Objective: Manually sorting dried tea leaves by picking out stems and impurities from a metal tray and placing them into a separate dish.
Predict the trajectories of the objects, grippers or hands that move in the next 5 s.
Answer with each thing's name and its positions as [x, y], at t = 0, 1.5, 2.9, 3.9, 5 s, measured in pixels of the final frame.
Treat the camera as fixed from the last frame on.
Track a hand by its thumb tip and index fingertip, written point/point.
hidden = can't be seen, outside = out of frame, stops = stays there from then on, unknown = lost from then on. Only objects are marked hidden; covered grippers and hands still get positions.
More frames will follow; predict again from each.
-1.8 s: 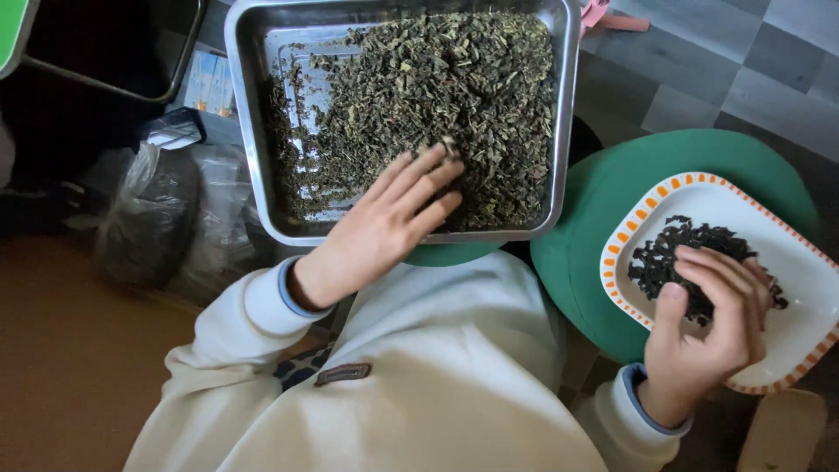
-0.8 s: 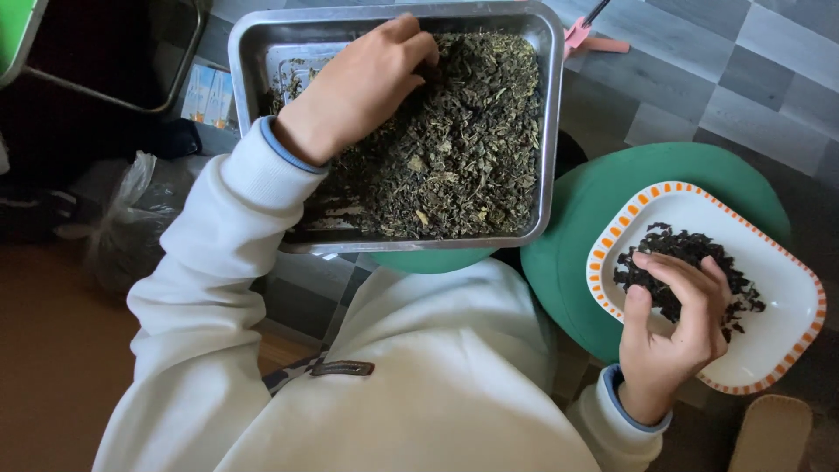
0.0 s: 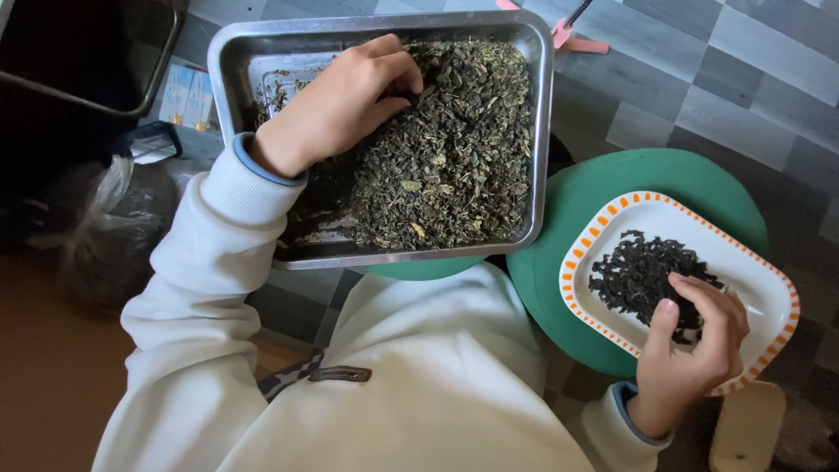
dark dried tea leaf piece: hidden [447, 186] [456, 193] [488, 227] hidden
left hand: [402, 104]/[413, 93] [438, 191]/[441, 173] [454, 203]/[457, 202] [463, 218]/[446, 219] [434, 209]/[422, 203]
right hand: [680, 294]/[676, 284] [455, 194]/[457, 183] [462, 197]/[461, 196] [499, 225]/[502, 226] [461, 172]/[468, 144]

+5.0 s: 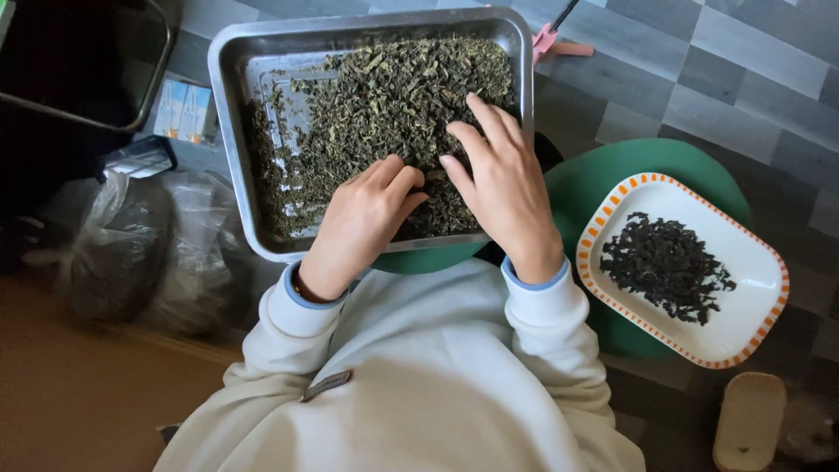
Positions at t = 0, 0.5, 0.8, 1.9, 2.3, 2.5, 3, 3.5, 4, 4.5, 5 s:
left hand: [422, 194]/[411, 188] [424, 198]/[417, 185] [429, 198]/[420, 183] [415, 168]/[405, 136] [423, 174]/[415, 147] [424, 176]/[416, 155] [431, 174]/[422, 159] [434, 177]/[427, 164] [434, 179]/[429, 168] [427, 179]/[429, 171] [420, 171]/[418, 151]
right hand: [447, 156]/[452, 129] [441, 149]/[446, 125] [443, 147]/[450, 112] [715, 291]/[709, 270] [613, 229]/[615, 220] [499, 171]/[505, 150] [460, 137]/[458, 113] [449, 136]/[442, 121] [452, 135]/[441, 118] [463, 134]/[448, 117] [456, 138]/[445, 117]

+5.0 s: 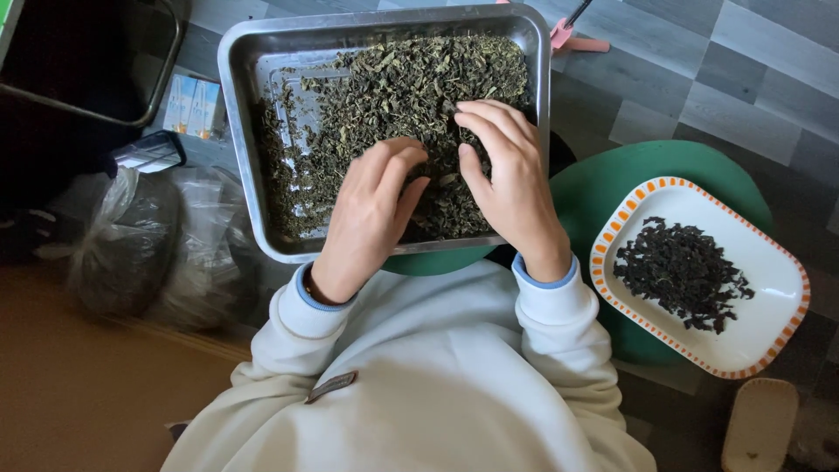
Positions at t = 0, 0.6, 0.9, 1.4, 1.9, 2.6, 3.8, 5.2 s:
dark dried tea leaf piece: hidden hidden hidden hidden [461, 163] [454, 173] [696, 279] hidden
left hand: [427, 176]/[425, 156] [424, 162]/[419, 144] [426, 147]/[425, 137] [424, 151]/[417, 153] [454, 168]/[457, 163] [444, 174]/[448, 166] [377, 144]/[373, 131] [469, 198]/[475, 210]
right hand: [464, 142]/[454, 120] [466, 153]/[462, 141] [450, 158]/[453, 149] [453, 159]/[454, 151] [463, 163]/[468, 160] [458, 176]/[462, 170] [698, 278]/[705, 277] [631, 300]/[628, 297]

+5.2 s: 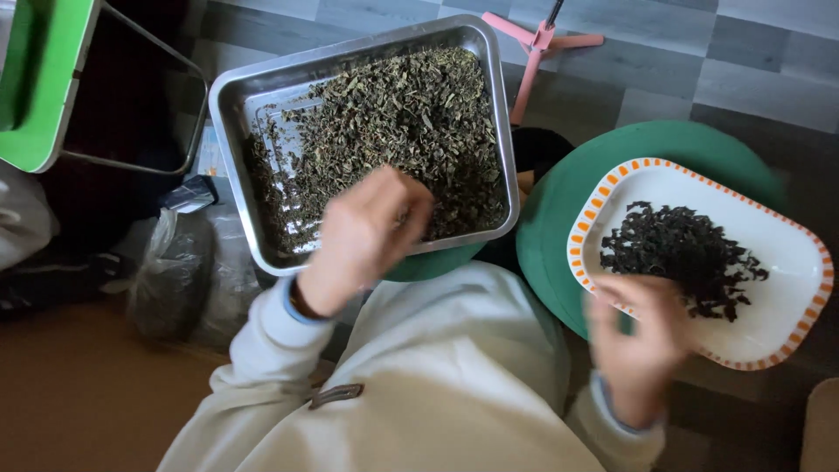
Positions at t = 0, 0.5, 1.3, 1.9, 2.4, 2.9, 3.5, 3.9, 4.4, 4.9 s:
left hand: [415, 196]/[419, 206] [485, 264]/[483, 259] [373, 174]/[378, 180] [347, 142]/[334, 129] [409, 217]/[414, 215] [456, 247]/[464, 235] [405, 222]/[376, 222] [390, 204]/[366, 205] [395, 206]/[372, 202] [395, 206]/[374, 202]
right hand: [599, 283]/[598, 281] [496, 259]/[494, 261] [633, 285]/[637, 287] [652, 277]/[661, 313] [500, 260]/[505, 256] [468, 237]/[467, 243] [619, 228]/[625, 215] [425, 163]/[425, 125] [425, 137]/[410, 101] [418, 140]/[394, 108]

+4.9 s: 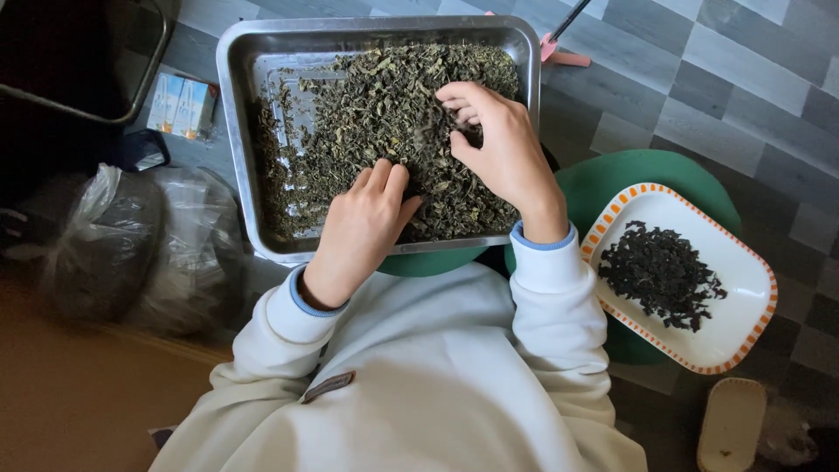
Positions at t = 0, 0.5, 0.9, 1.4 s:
right hand: [456, 135]/[440, 98] [455, 138]/[432, 109] [449, 132]/[432, 109] [428, 148]/[425, 114]

